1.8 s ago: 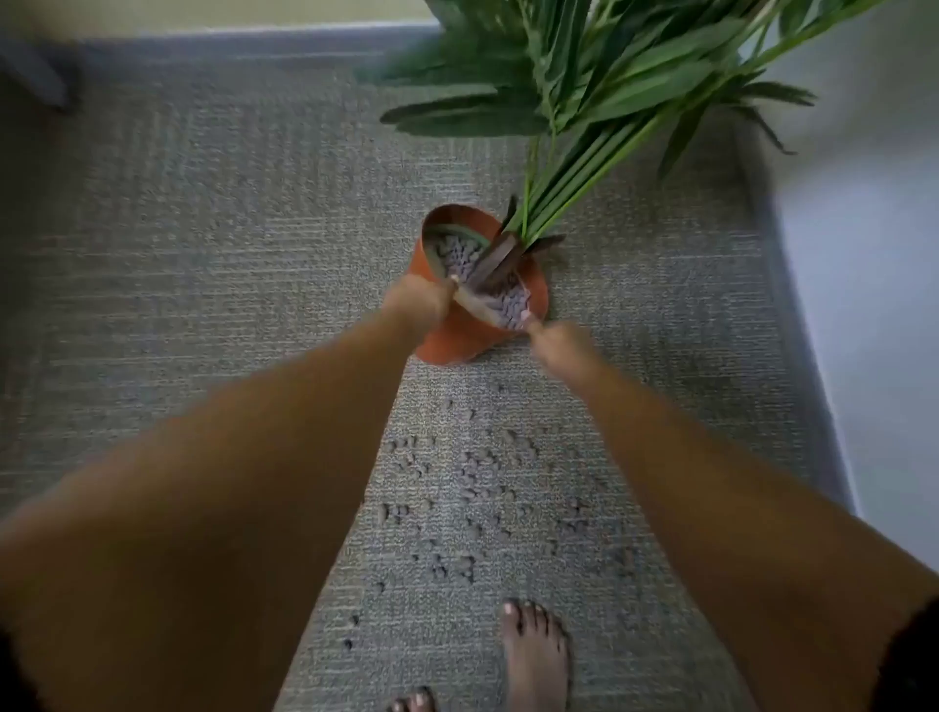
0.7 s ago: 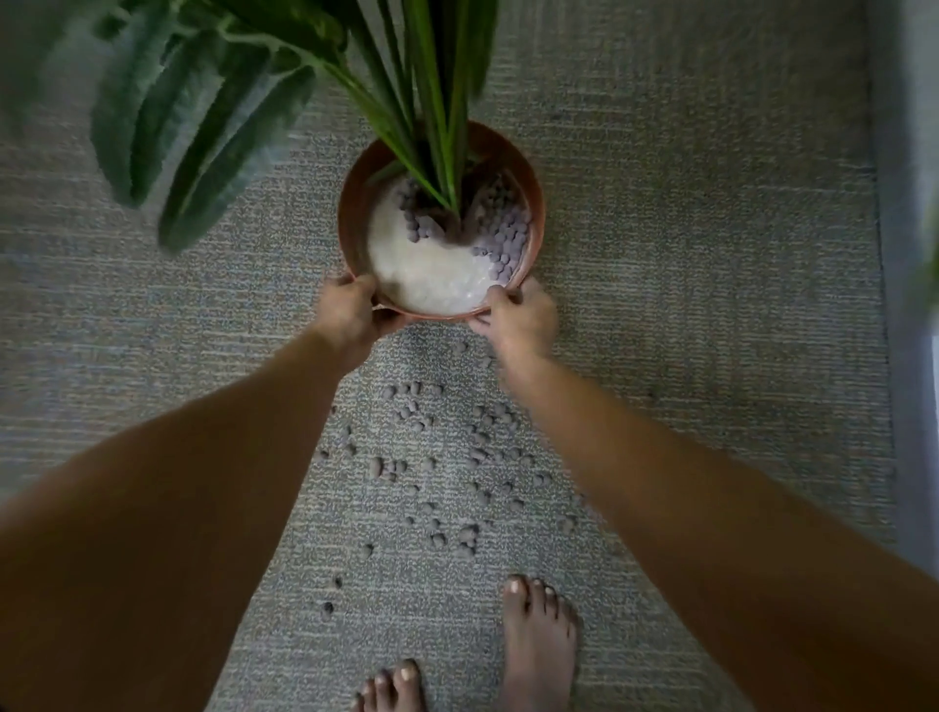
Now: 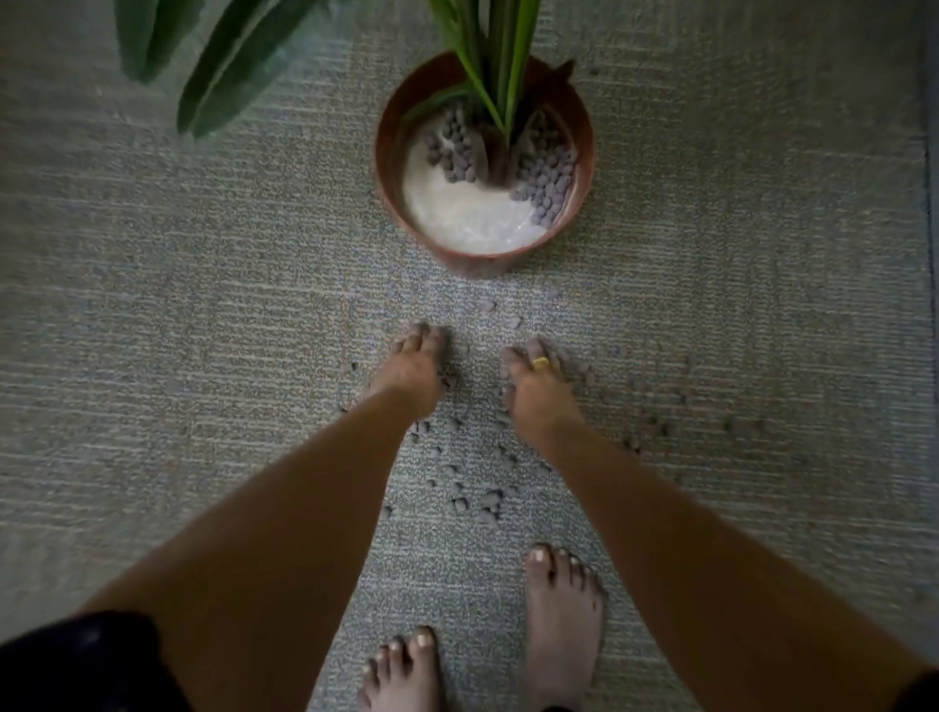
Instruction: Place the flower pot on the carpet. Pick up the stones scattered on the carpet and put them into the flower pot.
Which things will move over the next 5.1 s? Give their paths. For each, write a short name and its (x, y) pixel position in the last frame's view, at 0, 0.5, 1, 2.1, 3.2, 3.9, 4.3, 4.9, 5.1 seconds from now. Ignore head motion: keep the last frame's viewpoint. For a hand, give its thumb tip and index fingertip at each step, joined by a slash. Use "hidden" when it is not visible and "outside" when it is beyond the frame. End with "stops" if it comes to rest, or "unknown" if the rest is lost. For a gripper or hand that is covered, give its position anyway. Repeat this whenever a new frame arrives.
handful of gray stones: hidden hidden hidden hidden hidden hidden hidden (519, 424) (524, 345)
left hand: (427, 372)/(435, 317) (418, 383)/(440, 352) (421, 363)/(434, 357) (437, 378)/(460, 325) (459, 253)/(456, 248) (446, 423)/(422, 376) (430, 414)/(449, 370) (432, 397)/(435, 394) (456, 363)/(459, 360)
right hand: (514, 385)/(507, 344) (530, 385)/(516, 369) (530, 374)/(522, 369) (502, 394)/(498, 349) (516, 300)/(521, 287) (502, 413)/(498, 388) (500, 455)/(490, 425) (507, 422)/(503, 420) (504, 348)/(510, 337)

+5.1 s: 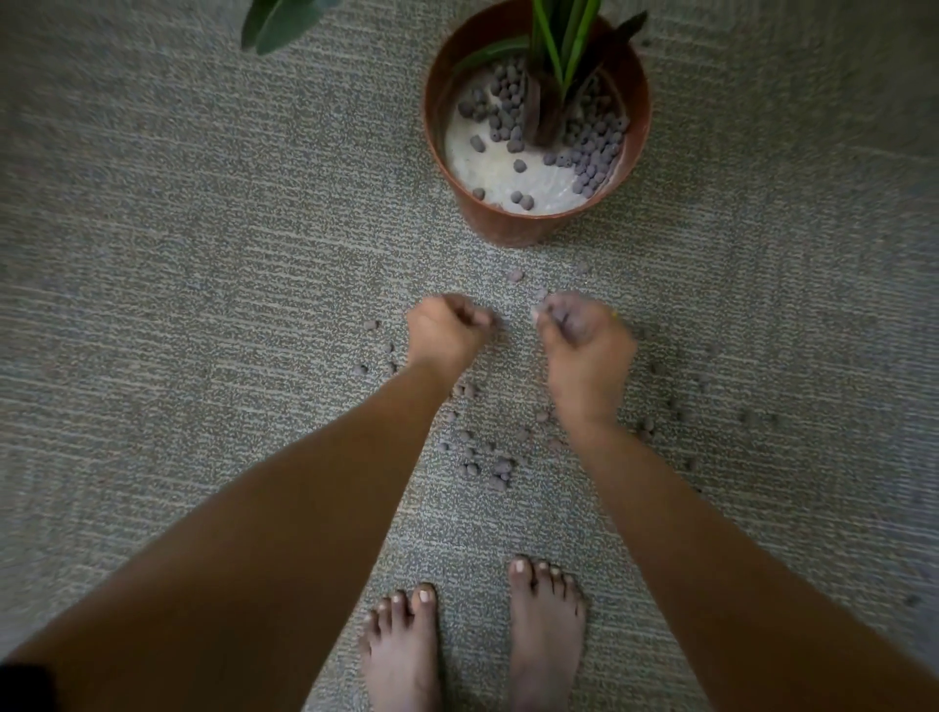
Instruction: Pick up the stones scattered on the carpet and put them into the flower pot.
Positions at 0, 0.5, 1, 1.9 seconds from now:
handful of gray stones: (558, 313) (586, 216) hidden hidden
left hand: (484, 326)/(489, 324) (480, 203)/(482, 196) (419, 397)/(426, 364) (414, 386)/(433, 363)
right hand: (537, 314)/(544, 303) (559, 192)/(560, 172) (461, 398)/(452, 373) (471, 385)/(462, 386)

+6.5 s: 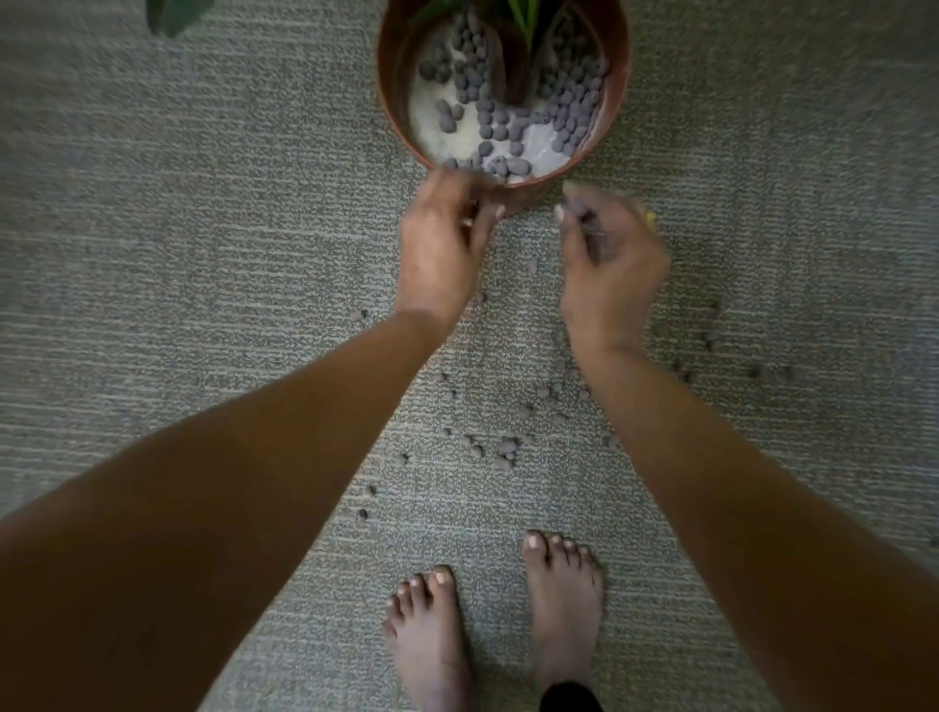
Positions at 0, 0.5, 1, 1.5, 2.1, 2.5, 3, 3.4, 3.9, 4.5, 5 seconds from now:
handful of gray stones: hidden hidden hidden hidden (476, 374) (515, 189) hidden hidden hidden hidden hidden
handful of gray stones: hidden hidden hidden hidden hidden hidden hidden hidden hidden (556, 411) (537, 379)
left hand: (479, 176)/(475, 165) (433, 164)/(424, 167) (393, 357)/(378, 291) (361, 372)/(380, 336) (381, 372)/(394, 372) (462, 239)/(455, 216) (449, 431)/(446, 401) (413, 402)/(422, 353) (398, 424)/(424, 376) (473, 439)/(494, 385) (481, 452)/(491, 430)
right hand: (576, 206)/(579, 180) (527, 204)/(517, 192) (430, 362)/(443, 300) (458, 402)/(425, 366) (468, 371)/(468, 373) (485, 180)/(494, 177) (507, 315)/(503, 306) (543, 425)/(521, 376) (555, 422)/(541, 413) (551, 409)/(543, 399) (515, 379)/(520, 363)

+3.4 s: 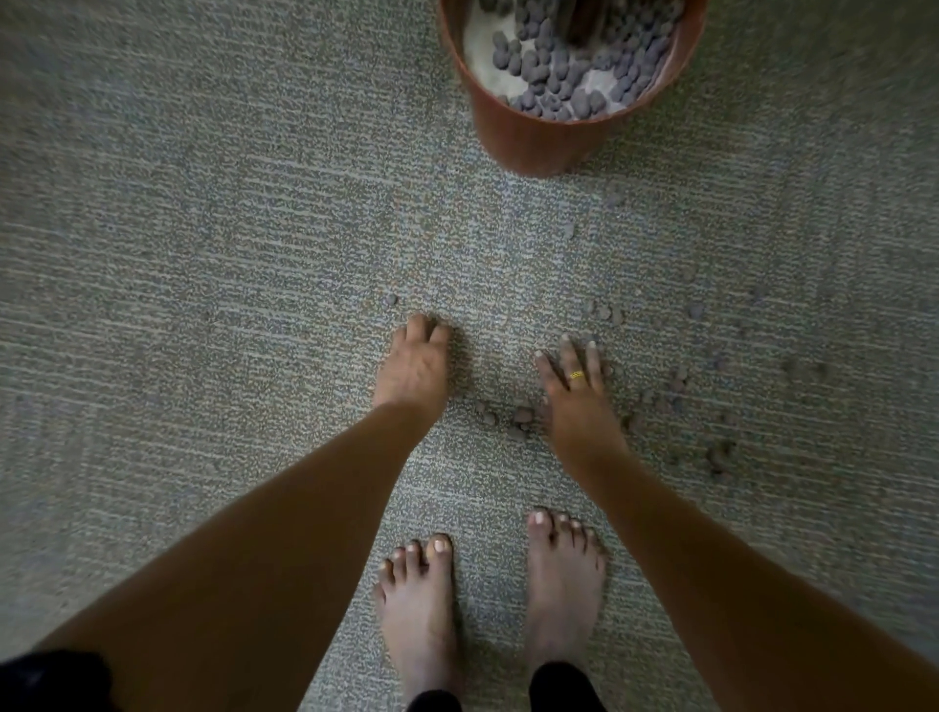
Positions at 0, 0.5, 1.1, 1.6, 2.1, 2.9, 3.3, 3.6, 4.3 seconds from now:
handful of gray stones: hidden hidden (578, 384) (564, 346) (632, 130) hidden hidden hidden hidden
handful of gray stones: hidden hidden hidden hidden hidden (522, 428) (512, 431) (555, 350) hidden
left hand: (430, 360)/(443, 310) (412, 380)/(443, 335) (488, 405)/(515, 351) (495, 420)/(506, 398) (525, 272)/(522, 278) (477, 461)/(477, 401) (475, 430)/(481, 425) (486, 351)/(504, 353) (454, 153)/(461, 122)
right hand: (563, 398)/(544, 345) (575, 396)/(560, 386) (573, 380)/(565, 370) (540, 344)/(547, 328) (592, 113)/(608, 96) (513, 436)/(510, 408) (525, 428)/(508, 421) (549, 341)/(539, 340) (581, 135)/(578, 80)

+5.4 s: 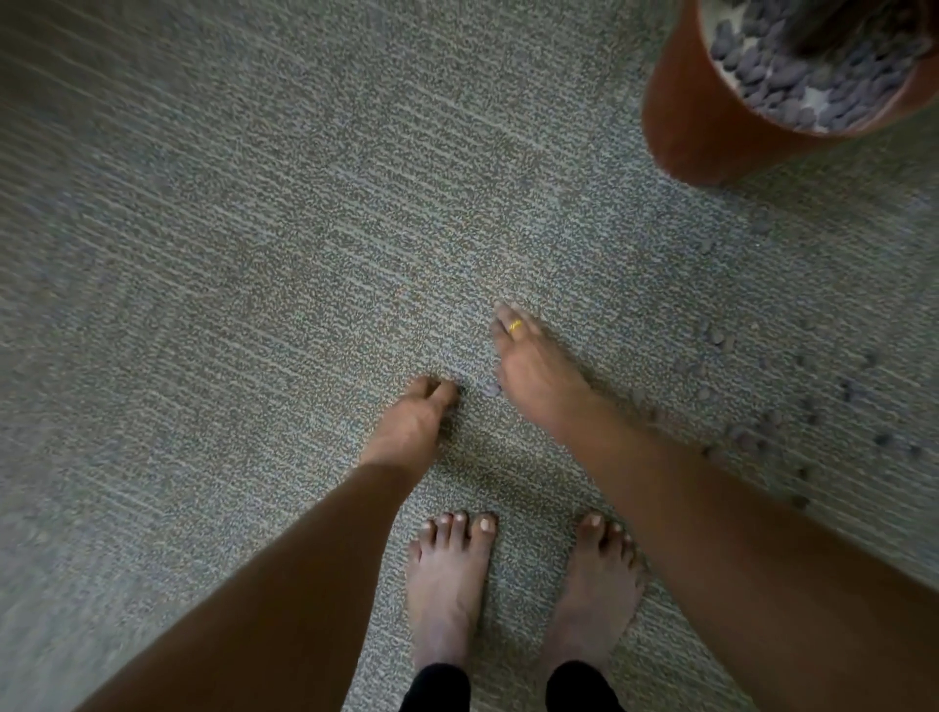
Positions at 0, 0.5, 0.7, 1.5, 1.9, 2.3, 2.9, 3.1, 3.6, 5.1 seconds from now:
handful of gray stones: hidden hidden hidden hidden hidden (669, 425) (881, 97) (864, 105) hidden hidden
left hand: (433, 428)/(457, 383) (451, 414)/(467, 399) (493, 389)/(499, 380) (683, 276)/(702, 260) (589, 385)/(607, 372) (620, 326)/(629, 331) (783, 48)/(783, 31) (789, 70)/(798, 40) (705, 355)/(722, 320) (852, 165)/(872, 155)
right hand: (500, 353)/(496, 298) (514, 424)/(498, 414) (570, 387)/(558, 383) (742, 304)/(731, 295) (650, 436)/(623, 393) (675, 412)/(659, 409) (867, 91)/(871, 58) (847, 112)/(873, 54) (725, 372)/(732, 341) (868, 240)/(878, 226)

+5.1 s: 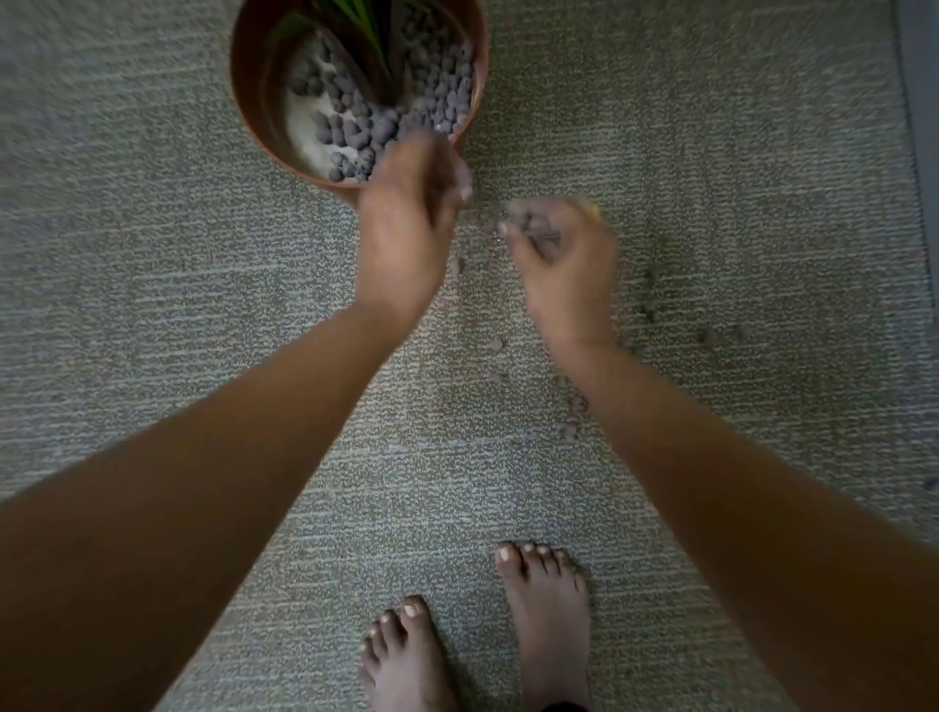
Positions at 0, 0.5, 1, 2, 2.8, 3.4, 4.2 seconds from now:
handful of gray stones: (536, 228) (465, 121) hidden hidden hidden hidden hidden
handful of gray stones: hidden hidden hidden hidden (568, 272) (593, 285) (467, 88)
left hand: (445, 184)/(452, 170) (364, 146)/(360, 110) (460, 297)/(462, 240) (457, 223)/(478, 177) (491, 244)/(517, 225) (528, 271)/(544, 267) (393, 99)/(407, 81)
right hand: (509, 226)/(511, 210) (454, 127)/(447, 84) (482, 381)/(465, 337) (532, 337)/(524, 340) (559, 271)/(553, 266) (584, 284)/(575, 279) (467, 96)/(444, 52)

